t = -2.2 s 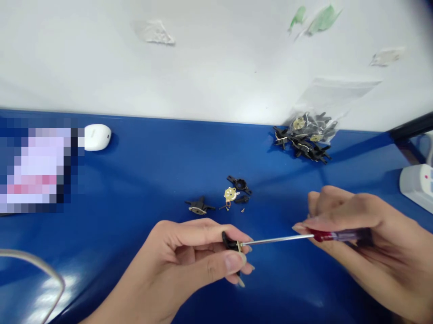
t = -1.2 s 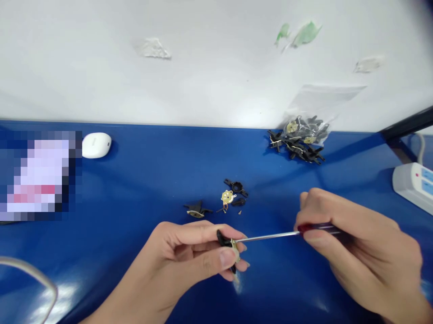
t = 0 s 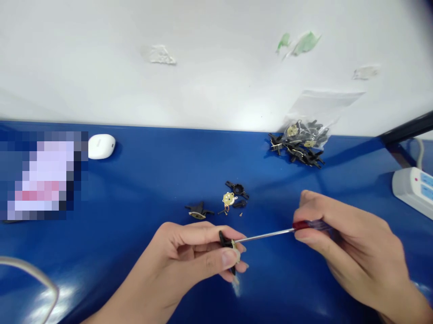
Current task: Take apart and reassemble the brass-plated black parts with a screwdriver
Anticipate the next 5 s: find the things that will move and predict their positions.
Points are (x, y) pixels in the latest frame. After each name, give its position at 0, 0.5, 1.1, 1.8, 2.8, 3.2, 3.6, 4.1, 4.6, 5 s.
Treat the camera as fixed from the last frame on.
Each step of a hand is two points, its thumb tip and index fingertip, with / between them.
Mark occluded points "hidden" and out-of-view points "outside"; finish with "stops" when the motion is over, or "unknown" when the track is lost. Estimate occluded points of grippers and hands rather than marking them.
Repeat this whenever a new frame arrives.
red-handled screwdriver: (294, 229) (295, 231) (291, 225) (292, 230) (290, 227) (290, 228) (290, 228) (294, 218) (281, 188) (278, 192)
assembled black part with brass plate: (230, 248) (230, 248) (229, 249) (229, 248) (228, 244) (229, 244) (228, 244) (230, 239) (230, 240) (213, 227)
left hand: (246, 252)/(246, 251) (245, 254)/(245, 248) (246, 258)/(245, 247) (244, 253)/(247, 242) (243, 254)/(244, 243) (246, 253)/(249, 247) (247, 249)/(253, 244) (244, 242)/(244, 228) (233, 228)/(242, 212) (225, 222)/(220, 193)
right hand: (287, 232)/(296, 236) (289, 228)/(295, 235) (285, 233)/(288, 226) (284, 237)/(294, 236) (281, 230)/(286, 229) (281, 230)/(289, 231) (279, 228)/(287, 233) (291, 211)/(297, 221) (283, 193)/(276, 187) (279, 198)/(273, 190)

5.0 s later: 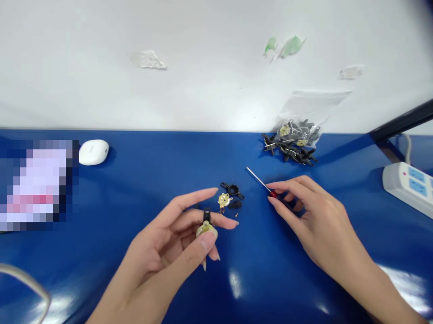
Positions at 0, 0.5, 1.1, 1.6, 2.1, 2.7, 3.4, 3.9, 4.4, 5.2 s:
assembled black part with brass plate: (206, 229) (180, 193) (182, 192) (187, 200) (187, 199) (189, 203) (189, 204) (190, 205) (185, 204) (189, 203)
left hand: (217, 225)/(213, 195) (192, 196)/(185, 179) (188, 196)/(194, 187) (189, 200)/(198, 195) (189, 200)/(198, 193) (187, 200)/(198, 199) (186, 205)/(198, 204) (183, 207)/(197, 204) (203, 220)/(200, 193) (198, 210)/(200, 201)

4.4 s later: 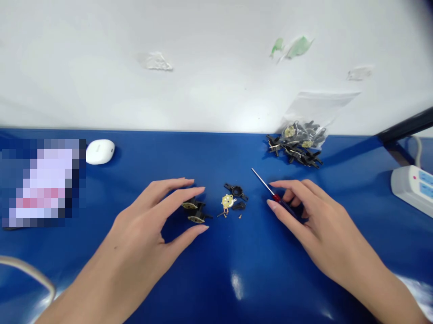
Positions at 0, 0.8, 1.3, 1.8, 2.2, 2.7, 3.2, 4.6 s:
black plastic housing: (237, 191) (237, 191) (237, 191) (239, 188) (257, 195) (237, 241) (238, 261) (227, 251)
left hand: (208, 221)/(205, 193) (203, 211)/(205, 201) (202, 212)/(206, 199) (206, 215)/(207, 200) (202, 213)/(203, 195) (224, 249)/(240, 227) (232, 269)/(245, 250) (223, 250)/(233, 243)
right hand: (272, 202)/(271, 190) (272, 202)/(271, 189) (276, 201)/(273, 189) (260, 213)/(242, 195) (268, 202)/(261, 203) (257, 255)/(246, 254) (248, 270)/(246, 272) (255, 212)/(245, 205)

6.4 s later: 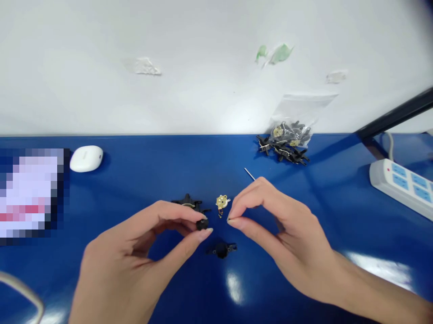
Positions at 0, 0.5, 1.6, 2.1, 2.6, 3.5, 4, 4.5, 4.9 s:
black plastic lever knob: hidden (221, 237) (222, 241) (221, 240) (221, 240) (222, 239) (228, 247) (233, 275) (233, 267)
right hand: (235, 218)/(233, 225) (238, 234)/(237, 235) (234, 247)/(234, 254) (233, 249)/(235, 253) (231, 246)/(234, 250) (230, 243)/(233, 247) (229, 258)/(238, 258) (223, 297)/(234, 276) (228, 279)/(229, 263)

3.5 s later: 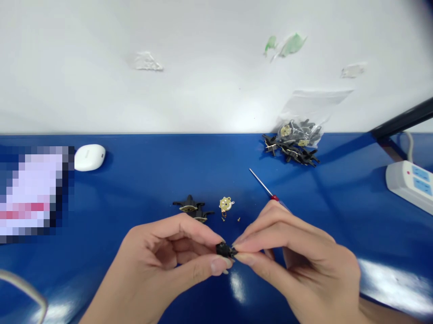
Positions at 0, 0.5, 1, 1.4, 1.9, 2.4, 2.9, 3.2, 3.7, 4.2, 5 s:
black plastic lever knob: (225, 250) (233, 261) (239, 297) (239, 288) (233, 265) (227, 254) (217, 246) (218, 250) (215, 249) (212, 239) (222, 243)
left hand: (236, 266)/(223, 250) (236, 266)/(233, 256) (246, 304)/(233, 284) (247, 281)/(236, 275) (243, 258)/(233, 257) (232, 244)/(229, 248) (217, 237)/(213, 240) (216, 243)/(211, 247) (222, 241)/(212, 246) (217, 233)/(213, 235) (226, 234)/(223, 242)
right hand: (235, 253)/(238, 258) (234, 270)/(244, 273) (227, 320)/(239, 295) (232, 296)/(234, 278) (234, 273)/(230, 253) (242, 233)/(241, 222) (238, 205)/(227, 202) (237, 202)/(228, 201) (237, 202)/(231, 206) (239, 201)/(236, 207) (233, 248)/(230, 231)

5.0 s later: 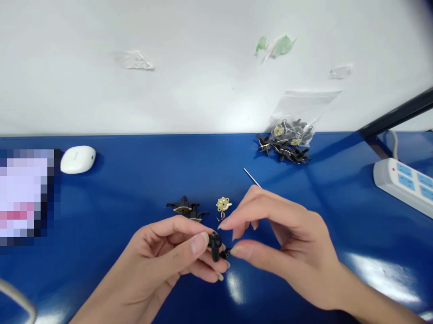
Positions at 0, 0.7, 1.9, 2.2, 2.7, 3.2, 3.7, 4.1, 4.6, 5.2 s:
black plastic lever knob: (214, 245) (221, 251) (214, 245) (215, 248) (212, 245) (213, 245) (217, 251) (219, 257) (221, 272) (221, 268)
left hand: (218, 235)/(216, 244) (231, 246)/(220, 247) (221, 238)/(214, 239) (222, 239)/(213, 239) (214, 235)/(214, 238) (216, 232)/(214, 244) (219, 235)/(218, 249) (222, 243)/(221, 257) (230, 258)/(227, 266) (223, 262)/(217, 267)
right hand: (226, 249)/(222, 233) (227, 241)/(228, 238) (232, 206)/(229, 209) (232, 205)/(230, 210) (233, 211)/(231, 217) (232, 215)/(230, 222) (222, 268)/(228, 269) (226, 262)/(230, 267) (228, 280)/(227, 289) (227, 270)/(216, 257)

